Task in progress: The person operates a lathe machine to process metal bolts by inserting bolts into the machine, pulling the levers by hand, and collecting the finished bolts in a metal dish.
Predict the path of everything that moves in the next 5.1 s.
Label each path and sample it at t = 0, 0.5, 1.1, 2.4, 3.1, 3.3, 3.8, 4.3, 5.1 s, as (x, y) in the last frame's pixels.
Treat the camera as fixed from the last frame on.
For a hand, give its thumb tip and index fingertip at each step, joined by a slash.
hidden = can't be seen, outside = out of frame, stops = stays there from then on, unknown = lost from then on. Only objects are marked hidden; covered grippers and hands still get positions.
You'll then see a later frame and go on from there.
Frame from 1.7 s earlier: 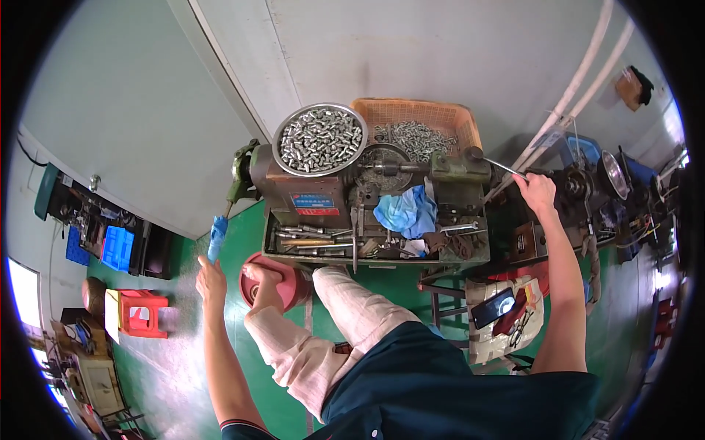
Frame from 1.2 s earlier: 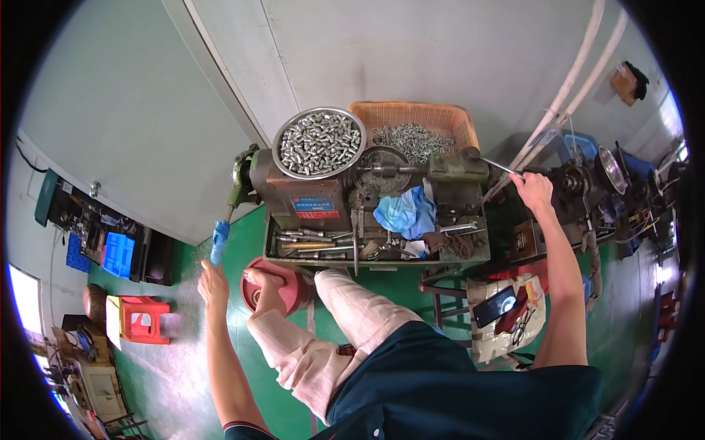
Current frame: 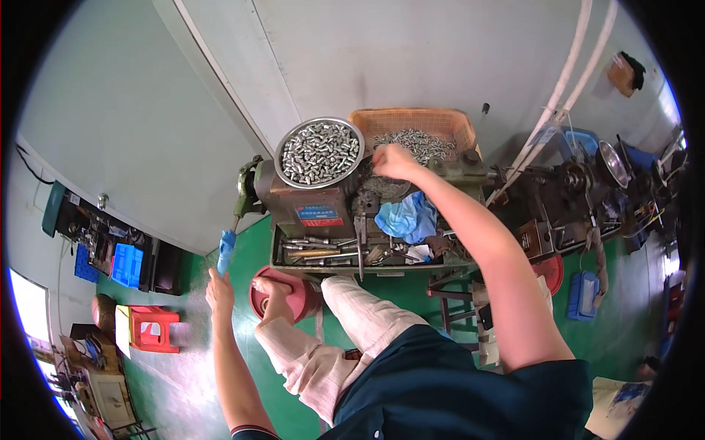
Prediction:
lathe lever with blue-wrapped handle: (226, 249) (236, 252) (244, 253) (249, 261) stops
small metal bolt: (372, 163) (361, 175) (402, 152) hidden hidden hidden hidden hidden hidden
left hand: (225, 274)/(216, 275) (240, 280)/(231, 283) (250, 278)/(241, 284) (333, 294)/(331, 306) (328, 320)/(326, 321) (322, 313)/(320, 314) (339, 317)/(337, 316) (332, 308)/(328, 305) (299, 296)/(290, 292)
right hand: (377, 171)/(377, 163) (365, 182)/(364, 176) (403, 156)/(409, 151) (459, 285)/(461, 283) (547, 278)/(557, 280) (553, 282)/(560, 281) (438, 308)/(445, 298) (445, 311)/(453, 301) (440, 307)/(449, 298)

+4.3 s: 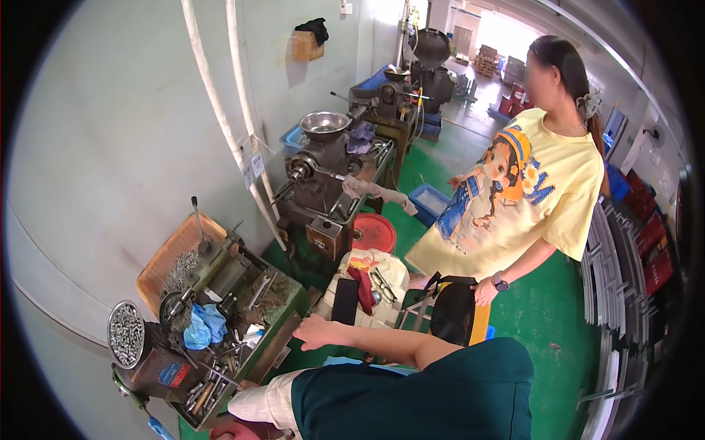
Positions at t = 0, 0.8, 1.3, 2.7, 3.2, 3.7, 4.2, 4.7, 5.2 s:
small metal bolt: hidden hidden hidden hidden hidden (136, 317) (167, 311) hidden hidden
left hand: (270, 420)/(267, 421) (245, 434)/(238, 437) outside (185, 438)/outside (186, 438)/outside (187, 438)/outside (187, 437)/outside (186, 438)/outside (189, 438)/outside
right hand: (306, 348)/(304, 337) (300, 350)/(299, 339) (302, 348)/(295, 338) (141, 317)/(140, 318) (144, 329)/(143, 326) (135, 314)/(134, 311) (172, 315)/(170, 311) (177, 324)/(174, 321) (177, 326)/(174, 323)

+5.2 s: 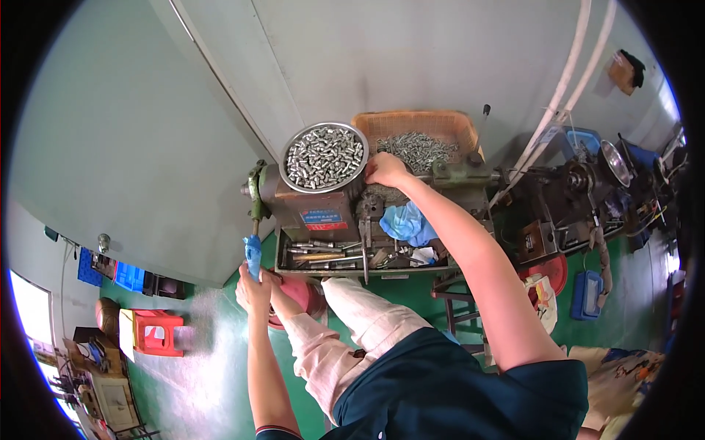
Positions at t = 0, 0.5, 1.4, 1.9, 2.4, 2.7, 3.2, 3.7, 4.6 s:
lathe lever with blue-wrapped handle: (252, 252) (228, 253) (232, 249) (232, 249) (234, 249) (234, 249) (233, 249) (234, 249) (258, 251)
metal lathe lever with black knob: (483, 125) (483, 125) (504, 167) (502, 170) (501, 170) (501, 171) (504, 162) (484, 128) (484, 128)
left hand: (263, 273)/(247, 266) (234, 271)/(222, 271) (232, 271)/(221, 275) (233, 271)/(222, 273) (233, 271)/(224, 274) (233, 271)/(225, 274) (233, 271)/(223, 274) (234, 271)/(224, 275) (260, 273)/(252, 279)
right hand: (369, 183)/(368, 177) (360, 183)/(360, 178) (515, 171)/(530, 177) (514, 176)/(530, 184) (513, 177)/(530, 185) (513, 178)/(529, 187) (515, 164)/(530, 161) (371, 178)/(371, 171) (352, 142)/(355, 138)

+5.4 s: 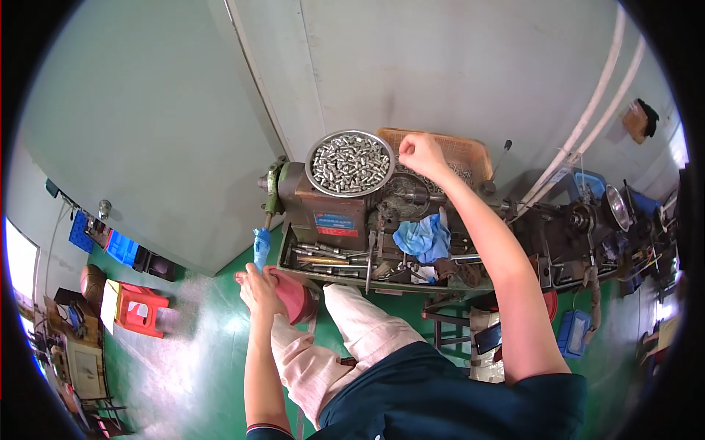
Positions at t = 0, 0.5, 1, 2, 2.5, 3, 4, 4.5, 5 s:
lathe lever with blue-wrapped handle: (261, 245) (260, 247) (257, 246) (240, 242) (239, 242) (240, 241) (240, 242) (261, 247) (260, 248)
metal lathe lever with black knob: (501, 159) (501, 159) (501, 159) (511, 197) (510, 200) (510, 201) (505, 161) stops
small metal bolt: (399, 154) hidden hidden (390, 195) (390, 195) (390, 195) hidden hidden hidden
left hand: (267, 268)/(255, 274) (265, 269)/(254, 275) (258, 266)/(248, 272) (237, 264)/(226, 266) (237, 263)/(227, 266) (238, 263)/(228, 265) (239, 264)/(228, 267) (265, 269)/(254, 274) (264, 268)/(253, 274)
right hand: (404, 156)/(404, 153) (389, 195)/(388, 189) (385, 195)/(385, 189) (522, 204)/(535, 210) (520, 206)/(533, 217) (519, 207)/(533, 219) (387, 193)/(386, 187) (390, 191)/(391, 186) (358, 156)/(357, 154)

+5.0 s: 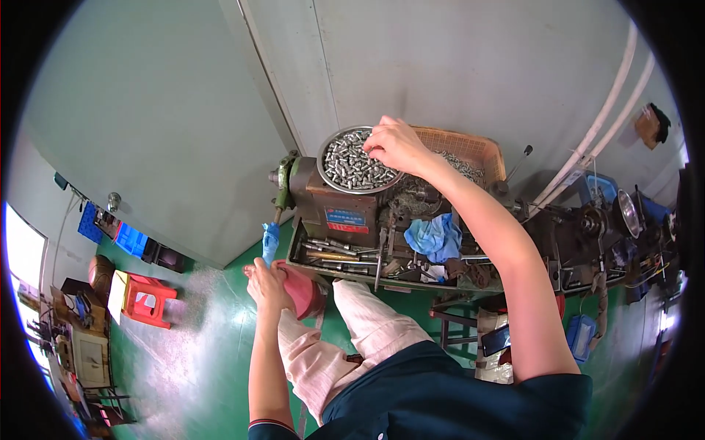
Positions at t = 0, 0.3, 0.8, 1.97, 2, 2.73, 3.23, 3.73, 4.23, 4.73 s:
lathe lever with blue-wrapped handle: (270, 241) (271, 240) (270, 241) (251, 234) (249, 235) (250, 234) (249, 234) (249, 234) (249, 234) (255, 237)
metal lathe lever with black knob: (519, 163) (519, 163) (519, 163) (519, 163) (519, 163) (525, 202) (525, 202) (524, 202) (523, 166) (523, 166)
small metal bolt: hidden (364, 153) (405, 177) hidden hidden (403, 192) (403, 192) (403, 192) (403, 192) hidden
left hand: (273, 262)/(262, 267) (275, 261)/(264, 267) (274, 262)/(262, 268) (247, 256)/(235, 257) stops
right hand: (372, 151)/(371, 149) (371, 152)/(372, 151) (406, 186)/(407, 180) (486, 158)/(488, 158) (497, 159)/(501, 159) (536, 210)/(550, 220) (535, 211)/(548, 221) (535, 212)/(548, 223) (485, 173)/(491, 163) (400, 191)/(401, 186)

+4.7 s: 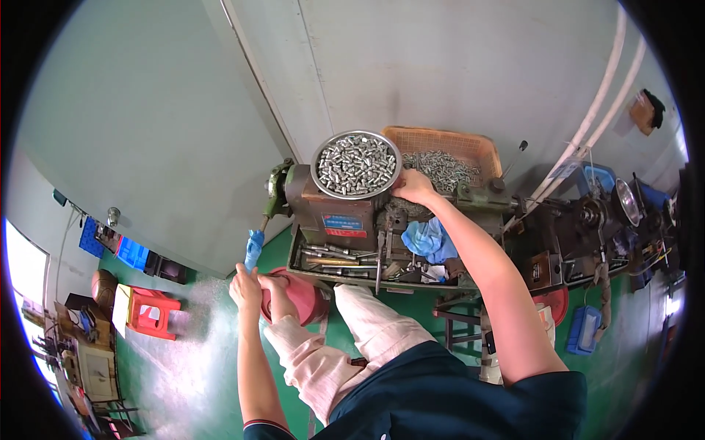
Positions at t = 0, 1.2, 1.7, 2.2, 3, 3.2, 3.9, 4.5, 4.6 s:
lathe lever with blue-wrapped handle: (253, 246) (269, 249) (268, 248) (268, 249) (248, 244) stops
metal lathe lever with black knob: (513, 159) (513, 159) (513, 159) (513, 159) (513, 164) (521, 185) (521, 198) stops
small metal bolt: hidden (371, 145) (398, 180) (398, 185) (398, 194) stops
left hand: (254, 269)/(243, 273) (273, 271)/(263, 276) (272, 271)/(262, 276) (273, 273)/(262, 277) (247, 266)/(236, 268) stops
right hand: (395, 193)/(396, 188) (375, 145)/(377, 141) (399, 187)/(399, 181) (394, 194)/(394, 189) (506, 161)/(514, 161) (529, 184)/(538, 186) (533, 205)/(547, 215) stops

